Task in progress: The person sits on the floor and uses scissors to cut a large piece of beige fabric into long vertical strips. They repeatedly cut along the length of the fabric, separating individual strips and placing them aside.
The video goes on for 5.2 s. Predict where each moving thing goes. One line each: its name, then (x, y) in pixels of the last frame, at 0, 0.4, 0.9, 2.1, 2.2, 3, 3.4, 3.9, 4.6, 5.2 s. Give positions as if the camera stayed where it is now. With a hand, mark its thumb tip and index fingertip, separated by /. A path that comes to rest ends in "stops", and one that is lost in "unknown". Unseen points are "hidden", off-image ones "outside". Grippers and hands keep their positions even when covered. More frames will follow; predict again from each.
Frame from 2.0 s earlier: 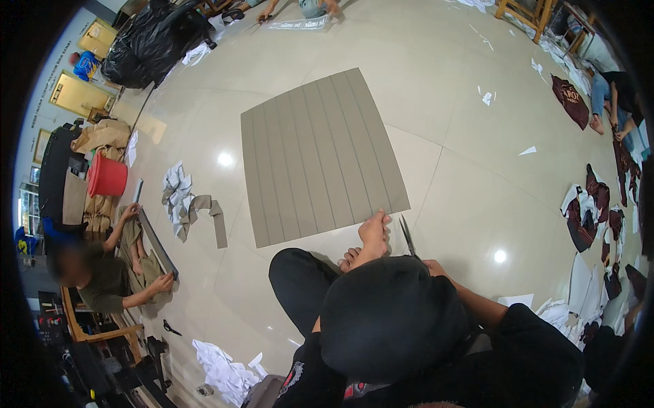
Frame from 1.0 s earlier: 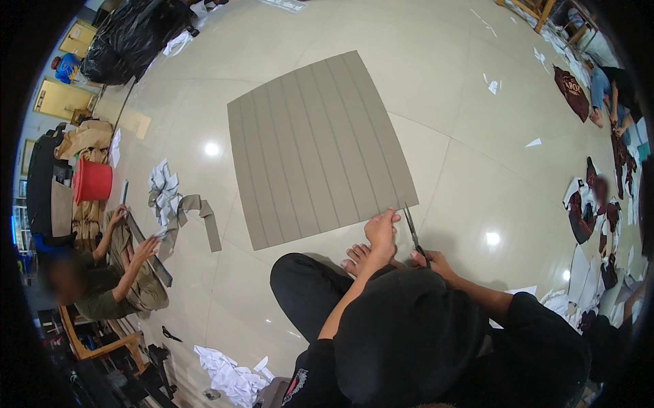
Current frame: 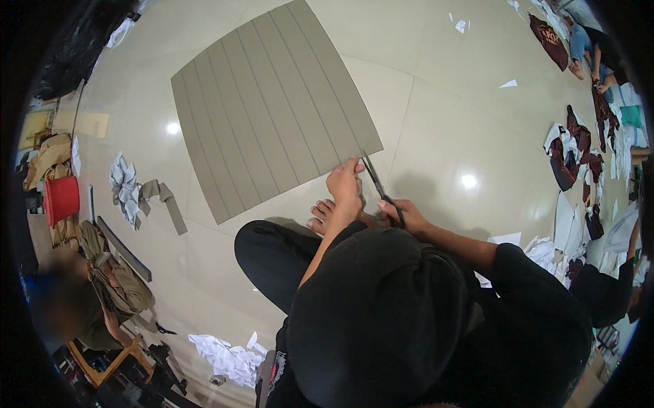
black scissors: (380, 189) (378, 182) (377, 180) (376, 182) (376, 182) (377, 183) (374, 175) (372, 169) (372, 170) (370, 162)
right hand: (381, 202)/(386, 219) (377, 194)/(385, 211) (373, 193)/(382, 208) (373, 196)/(384, 211) (373, 196)/(384, 211) (374, 197)/(383, 212) (371, 188)/(379, 202) (368, 181)/(377, 195) (367, 183)/(377, 197) (367, 175)/(377, 189)

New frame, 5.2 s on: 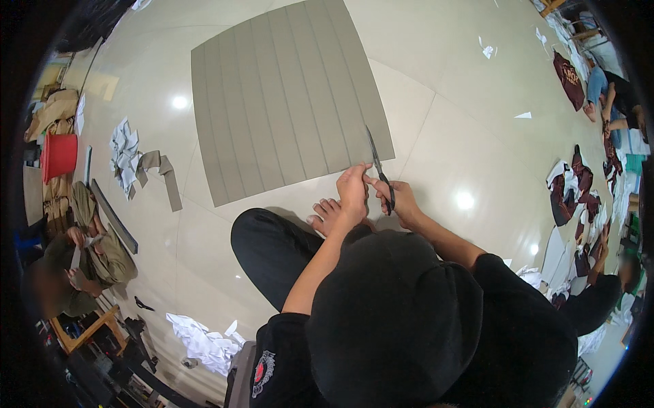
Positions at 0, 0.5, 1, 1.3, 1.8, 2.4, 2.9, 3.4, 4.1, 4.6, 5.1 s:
black scissors: (379, 168) (377, 160) (376, 159) (377, 160) (375, 153) (373, 147) (373, 147) (371, 136) (369, 135) (369, 132) (368, 123)
right hand: (375, 181)/(381, 196) (374, 170)/(381, 187) (373, 170)/(380, 187) (372, 170)/(379, 188) (372, 162)/(378, 181) (369, 155)/(376, 173) (368, 157)/(374, 174) (368, 145)/(373, 163) (365, 144)/(372, 160) (364, 141)/(370, 158) (361, 133)/(369, 148)

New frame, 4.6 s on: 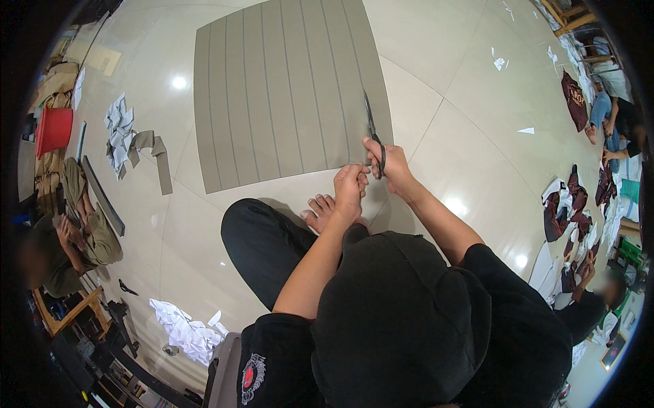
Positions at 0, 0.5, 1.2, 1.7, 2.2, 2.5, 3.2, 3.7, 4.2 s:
black scissors: (373, 131) (372, 121) (372, 121) (370, 112) (370, 113) (370, 113) (367, 101) stops
right hand: (367, 139)/(371, 157) (365, 130)/(371, 147) (364, 128)/(371, 144) (362, 119)/(369, 135) (362, 120)/(370, 135) (361, 122)/(369, 136) (360, 109)/(367, 125) stops

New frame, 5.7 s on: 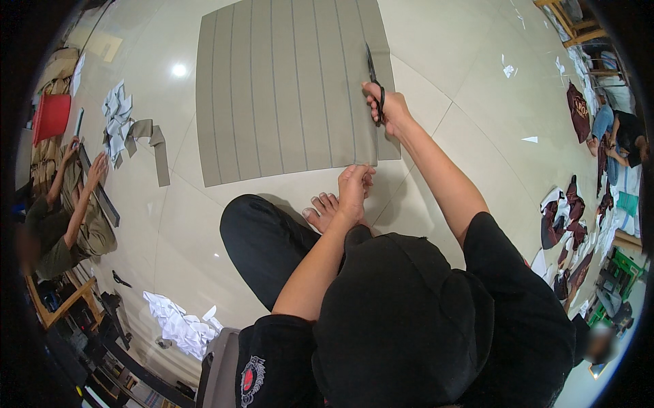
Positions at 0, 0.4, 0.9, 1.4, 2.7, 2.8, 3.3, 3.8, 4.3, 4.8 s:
black scissors: (373, 80) (374, 79) (373, 77) (371, 69) (372, 70) (372, 70) (372, 60) (371, 59) (370, 61) (371, 53)
right hand: (364, 85)/(372, 99) (362, 84)/(371, 98) (363, 82)/(370, 96) (361, 75)/(369, 88) (361, 77)/(369, 87) (361, 78)/(370, 87) (362, 66)/(370, 76) (360, 64)/(370, 75) (360, 67)/(368, 77) (360, 57)/(370, 68)

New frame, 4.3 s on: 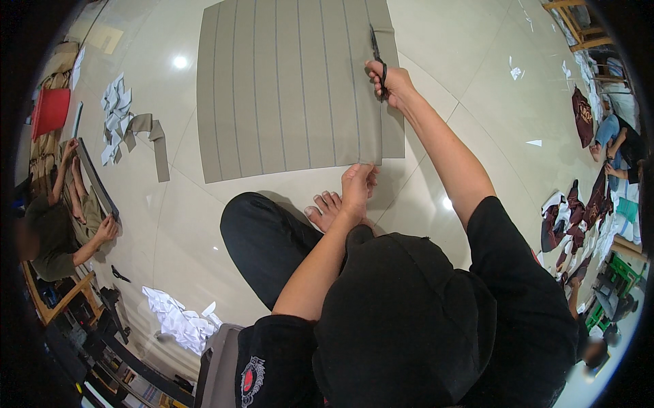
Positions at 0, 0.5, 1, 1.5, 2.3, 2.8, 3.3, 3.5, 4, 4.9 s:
black scissors: (377, 58) (377, 50) (377, 48) (377, 47) (375, 41) (375, 38) (373, 33) (374, 33) (374, 35) (373, 26)
right hand: (366, 64)/(374, 74) (367, 54)/(376, 65) (366, 53)/(373, 63) (367, 52)/(375, 63) (364, 45)/(373, 55) (364, 42)/(371, 52) (362, 37)/(369, 46) (362, 37)/(371, 46) (362, 39)/(370, 47) (362, 30)/(370, 39)

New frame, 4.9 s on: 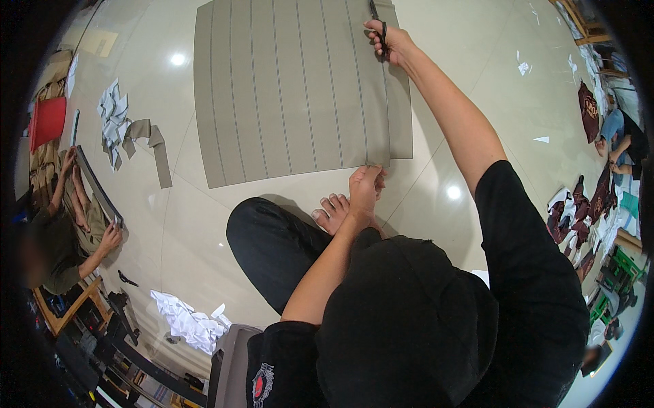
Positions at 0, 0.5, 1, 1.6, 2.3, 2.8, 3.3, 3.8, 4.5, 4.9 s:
black scissors: (377, 20) (377, 17) (376, 15) (377, 10) (377, 13) (380, 10) stops
right hand: (365, 24)/(373, 33) (364, 20)/(372, 29) (363, 18)/(371, 26) (363, 10)/(372, 20) (362, 10)/(370, 19) (364, 3)/(370, 13) (362, 2)/(370, 11) (362, 0)/(370, 10) outside/(369, 6) outside/(369, 3)

